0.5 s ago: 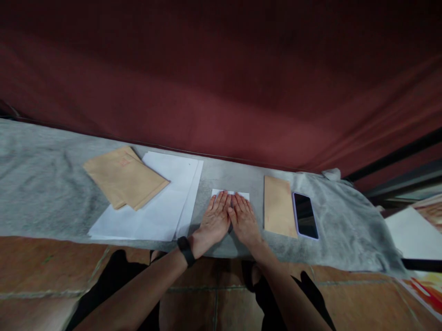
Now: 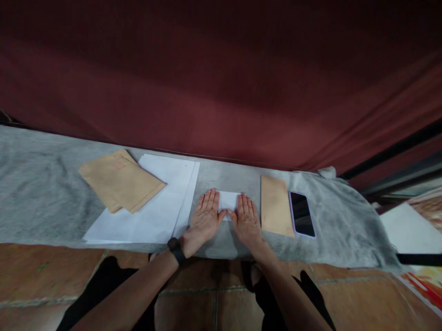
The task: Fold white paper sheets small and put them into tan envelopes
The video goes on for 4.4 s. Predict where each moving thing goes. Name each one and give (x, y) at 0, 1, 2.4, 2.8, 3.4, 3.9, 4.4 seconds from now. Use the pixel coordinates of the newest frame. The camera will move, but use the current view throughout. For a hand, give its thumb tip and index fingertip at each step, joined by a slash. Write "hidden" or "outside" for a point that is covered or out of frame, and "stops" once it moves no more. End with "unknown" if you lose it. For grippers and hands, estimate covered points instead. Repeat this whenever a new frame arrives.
tan envelope: (130, 181) (130, 181) (179, 196) (192, 203) (201, 212) (203, 214) (204, 209)
left hand: (223, 211)/(217, 194) (218, 212)/(215, 196) (205, 219)/(212, 213) (220, 228)/(220, 198) (214, 229)/(225, 195) (215, 235)/(225, 197) (213, 225)/(224, 195)
right hand: (231, 212)/(240, 197) (224, 212)/(228, 198) (219, 209)/(212, 204) (225, 215)/(217, 210) (233, 208)/(229, 206) (229, 215)/(224, 207) (239, 205)/(239, 197)

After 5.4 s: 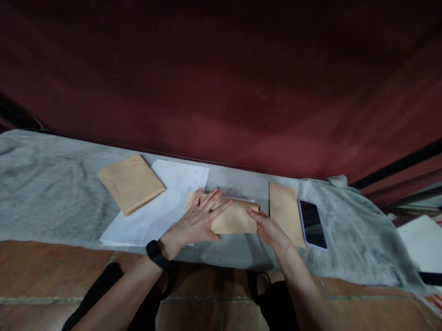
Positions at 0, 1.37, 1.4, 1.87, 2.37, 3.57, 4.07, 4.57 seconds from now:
folded white paper: (239, 200) (234, 214) (234, 214) (258, 195) (246, 201) (247, 203) (247, 201) hidden
tan envelope: (224, 214) (191, 202) (191, 201) (193, 203) (194, 203) (215, 209) stops
left hand: (221, 237)/(231, 202) (192, 218)/(199, 184) (192, 218)/(199, 184) (193, 221)/(201, 187) (195, 220)/(202, 186) (214, 229)/(224, 194) stops
right hand: (247, 211)/(242, 211) (245, 216)/(252, 213) (245, 216)/(252, 214) (272, 198)/(273, 202) (260, 202)/(260, 206) (243, 210)/(239, 213) (244, 211)/(246, 208) (240, 210)/(239, 212)

